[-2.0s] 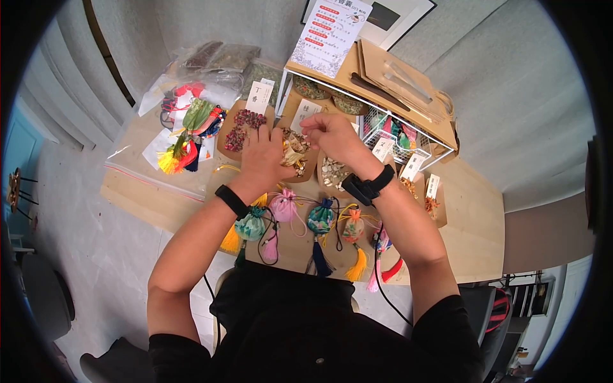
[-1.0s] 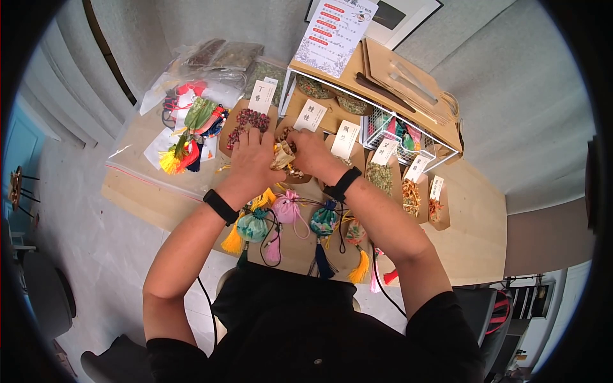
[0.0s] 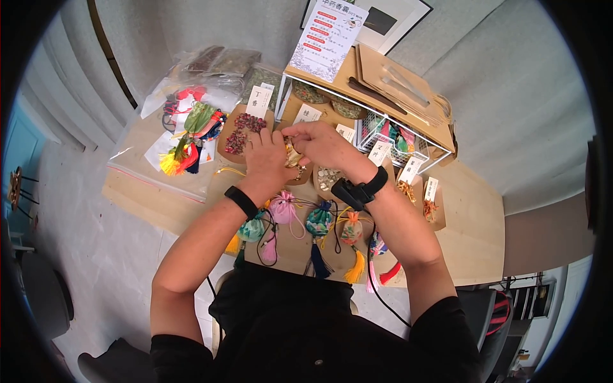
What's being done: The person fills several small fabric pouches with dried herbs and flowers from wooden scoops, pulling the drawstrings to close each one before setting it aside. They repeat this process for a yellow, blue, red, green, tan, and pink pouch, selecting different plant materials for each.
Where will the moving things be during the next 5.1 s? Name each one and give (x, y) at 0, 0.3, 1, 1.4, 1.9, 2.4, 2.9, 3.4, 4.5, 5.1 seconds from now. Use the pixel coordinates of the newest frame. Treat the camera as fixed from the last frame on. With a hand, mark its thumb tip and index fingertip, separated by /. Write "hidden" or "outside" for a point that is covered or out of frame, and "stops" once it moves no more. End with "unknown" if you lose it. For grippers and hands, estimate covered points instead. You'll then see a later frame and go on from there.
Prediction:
tan-gold brocade pouch with yellow tassel: (290, 156) (288, 156) (280, 155) (285, 159) (290, 158) (297, 154) (302, 155) (317, 153) (382, 286) (298, 275)
left hand: (292, 170)/(277, 140) (290, 170)/(274, 140) (278, 171)/(264, 143) (283, 174)/(272, 144) (289, 171)/(276, 141) (301, 165)/(283, 139) (312, 167)/(288, 138) (307, 145)/(305, 135) (335, 277)/(326, 280) (259, 272)/(250, 278)
right hand: (295, 146)/(284, 137) (305, 132)/(299, 121) (289, 167)/(288, 154) (299, 143)/(300, 139) (297, 142)/(291, 136) (308, 152)/(315, 141) (310, 160)/(314, 159) (331, 143)/(326, 146) (430, 279)/(423, 291) (339, 272)/(339, 281)

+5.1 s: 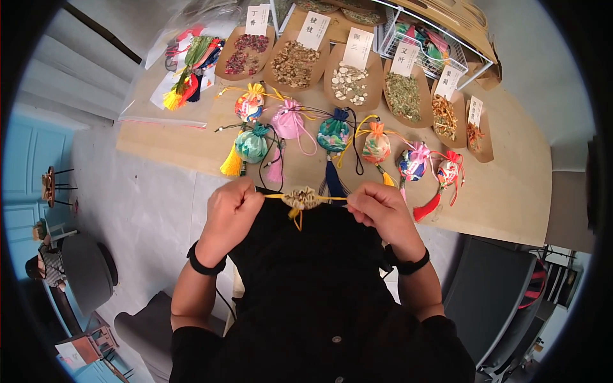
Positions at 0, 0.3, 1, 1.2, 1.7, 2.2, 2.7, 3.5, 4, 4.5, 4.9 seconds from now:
tan-gold brocade pouch with yellow tassel: (302, 199) (294, 176) (298, 157) stops
olive green fabric pouch: (197, 52) (197, 52) (197, 52) (197, 52) (199, 44) (184, 37) (289, 89) (344, 113) (311, 107) (308, 108) (318, 98)
left hand: (254, 194)/(242, 203) (264, 144)/(253, 150) (242, 133)/(235, 125) (207, 90)/(197, 87) (212, 51)/(184, 43) (197, 43)/(173, 29) (294, 107)/(274, 60) (350, 138)/(333, 91) (313, 124)/(297, 90) (307, 126)/(292, 93) (319, 117)/(303, 84)
right hand: (352, 196)/(353, 208) (339, 172)/(344, 181) (351, 160)/(354, 156) (370, 172)/(368, 173) (392, 186)/(388, 188) (367, 173)/(363, 172) (314, 135)/(329, 87) (356, 129)/(361, 125) (355, 86)/(361, 63) (337, 85)/(342, 64) (342, 84)/(341, 72)

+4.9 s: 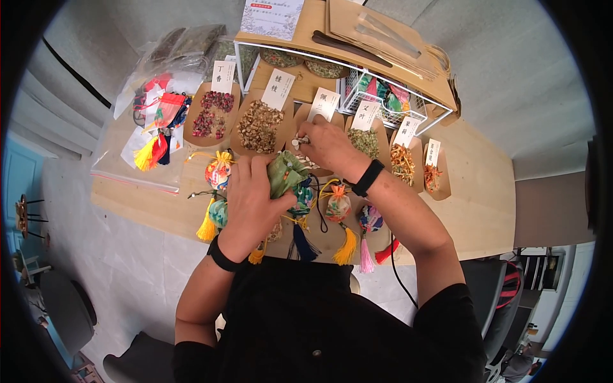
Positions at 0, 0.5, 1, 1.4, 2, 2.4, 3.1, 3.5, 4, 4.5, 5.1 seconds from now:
olive green fabric pouch: (284, 173) (294, 155) (313, 142) (319, 143) (302, 132) (293, 133) (293, 148) (301, 153) (313, 152) (288, 138) (287, 142)
left hand: (286, 192)/(270, 163) (292, 174)/(275, 147) (315, 160)/(294, 132) (318, 156)/(301, 131) (304, 148)/(284, 123) (295, 148)/(275, 121) (292, 164)/(276, 136) (299, 170)/(283, 142) (314, 164)/(299, 136) (288, 153)/(272, 125) (288, 157)/(271, 130)
right hand: (305, 148)/(305, 135) (311, 140)/(308, 131) (318, 128)/(316, 122) (325, 131)/(320, 126) (330, 139)/(325, 128) (307, 162)/(307, 135) (306, 152)/(307, 145) (315, 141)/(314, 131) (316, 140)/(310, 132) (323, 164)/(319, 141) (303, 162)/(299, 154)

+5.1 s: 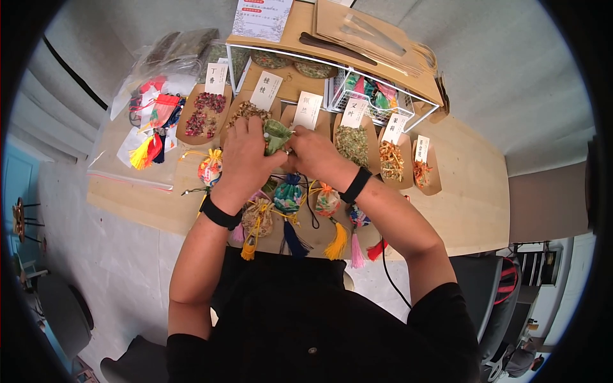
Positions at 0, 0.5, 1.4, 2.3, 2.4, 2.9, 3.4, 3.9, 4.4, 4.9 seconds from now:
olive green fabric pouch: (275, 137) (278, 144) (279, 145) (290, 152) (290, 152) (300, 157) (284, 150) (284, 151) (292, 157) (305, 157)
left hand: (277, 153)/(261, 127) (277, 159)/(263, 134) (281, 163)/(266, 135) (289, 172)/(275, 142) (290, 172)/(275, 143) (298, 169)/(288, 139) (285, 167)/(271, 135) (282, 169)/(270, 136) (291, 176)/(279, 149) (305, 168)/(294, 140)
right hand: (292, 159)/(288, 151) (296, 150)/(294, 142) (314, 152)/(312, 137) (307, 153)/(307, 148) (309, 149)/(308, 143) (306, 146)/(302, 140) (315, 163)/(306, 154) (309, 154)/(300, 152) (312, 141)/(310, 137) (310, 146)/(304, 139)

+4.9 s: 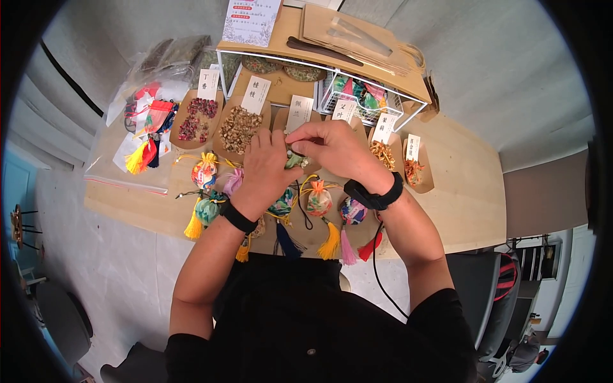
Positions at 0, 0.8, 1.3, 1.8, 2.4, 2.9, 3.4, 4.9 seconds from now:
olive green fabric pouch: (294, 158) (310, 152) (321, 165) (346, 199) (353, 223) (341, 239) (318, 265) (306, 224)
left hand: (295, 168)/(283, 141) (324, 168)/(296, 138) (323, 181)/(310, 159) (329, 199)/(327, 188) (344, 240)/(336, 220) (315, 256)/(306, 259) (274, 278)/(263, 282) (304, 236)/(308, 212)
right hand: (298, 146)/(292, 140) (322, 172)/(324, 154) (336, 167)/(336, 167) (378, 192)/(373, 195) (392, 216)/(385, 218) (377, 230)/(379, 229) (365, 254)/(369, 254) (330, 230)/(330, 226)

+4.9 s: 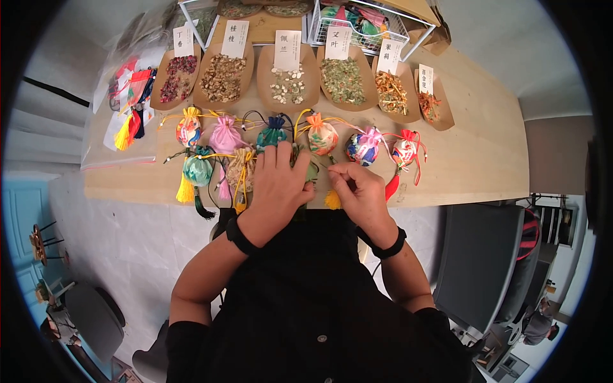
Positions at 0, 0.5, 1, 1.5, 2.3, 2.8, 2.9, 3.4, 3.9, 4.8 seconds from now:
pink pouch with red rim and red tassel: (138, 86) (138, 86) (138, 86) (138, 86) (138, 86) (143, 80) (144, 79) (123, 76) (167, 129) (302, 158)
left hand: (304, 185)/(305, 154) (300, 189)/(302, 158) (300, 194)/(298, 167) (313, 165)/(318, 139) (206, 103)/(194, 95) (153, 81)/(127, 76) (154, 80)/(127, 80) (136, 80)/(116, 82) (179, 143)/(144, 107) (321, 183)/(291, 136)
right hand: (333, 174)/(334, 169) (335, 174)/(337, 168) (329, 186)/(334, 174) (321, 194)/(324, 179) (342, 185)/(341, 176) (338, 188)/(336, 182) (341, 188)/(339, 182) (317, 186)/(316, 179) (262, 177)/(256, 149) (325, 175)/(328, 164)

